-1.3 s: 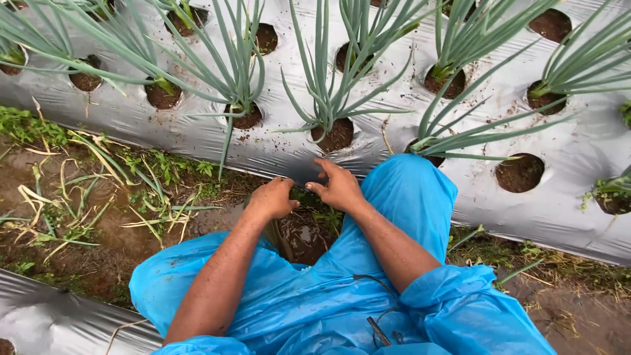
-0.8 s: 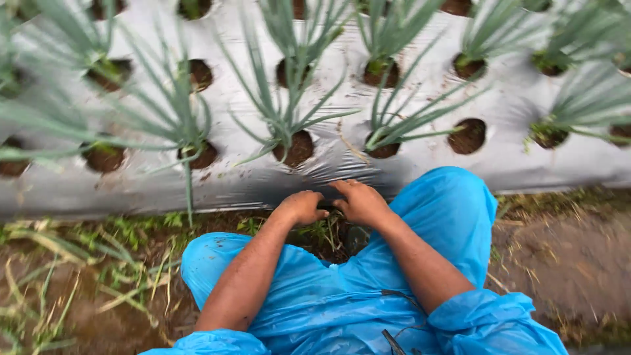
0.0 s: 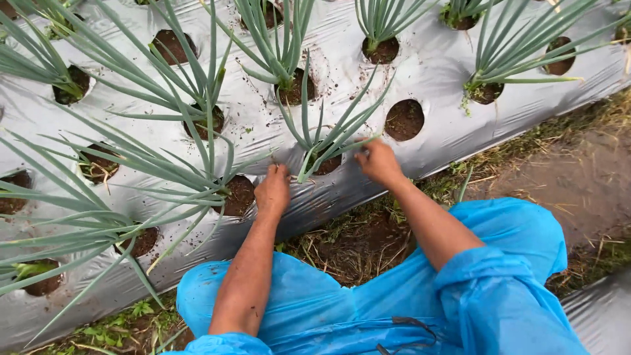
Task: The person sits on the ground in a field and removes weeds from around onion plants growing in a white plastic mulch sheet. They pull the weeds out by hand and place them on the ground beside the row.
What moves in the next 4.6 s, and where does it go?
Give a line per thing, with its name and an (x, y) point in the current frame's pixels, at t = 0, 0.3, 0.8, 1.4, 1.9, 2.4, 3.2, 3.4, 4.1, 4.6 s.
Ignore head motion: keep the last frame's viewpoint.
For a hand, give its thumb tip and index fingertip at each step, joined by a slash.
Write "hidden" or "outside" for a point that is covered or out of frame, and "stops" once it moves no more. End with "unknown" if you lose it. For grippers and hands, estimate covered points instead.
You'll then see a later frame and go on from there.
thin dry tan onion leaf: (368, 141) (365, 160) (360, 189) hidden hidden hidden hidden hidden hidden hidden
left hand: (289, 179)/(286, 175) (325, 252)/(327, 248) (295, 159)/(302, 165) (294, 200)/(292, 187) (309, 180)/(302, 182) (301, 179)/(296, 178) (302, 165)/(296, 150) (304, 154)/(299, 144) (318, 160)/(309, 162) (302, 170)/(295, 168)
right hand: (356, 157)/(359, 152) (336, 135)/(333, 119) (380, 200)/(380, 201) (358, 195)/(356, 186) (348, 199)/(345, 191) (342, 201)/(340, 192) (352, 195)/(350, 188) (353, 196)/(351, 188) (348, 189)/(346, 182) (335, 173)/(334, 169)

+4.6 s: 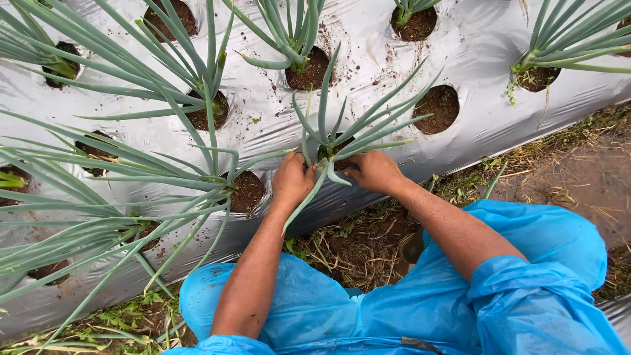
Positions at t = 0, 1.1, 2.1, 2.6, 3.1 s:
left hand: (313, 167)/(305, 163) (312, 177)/(306, 180) (337, 266)/(342, 234) unknown
right hand: (349, 172)/(349, 166) (334, 140)/(341, 148) (390, 216)/(389, 201) (399, 206)/(392, 195) (375, 171)/(371, 161)

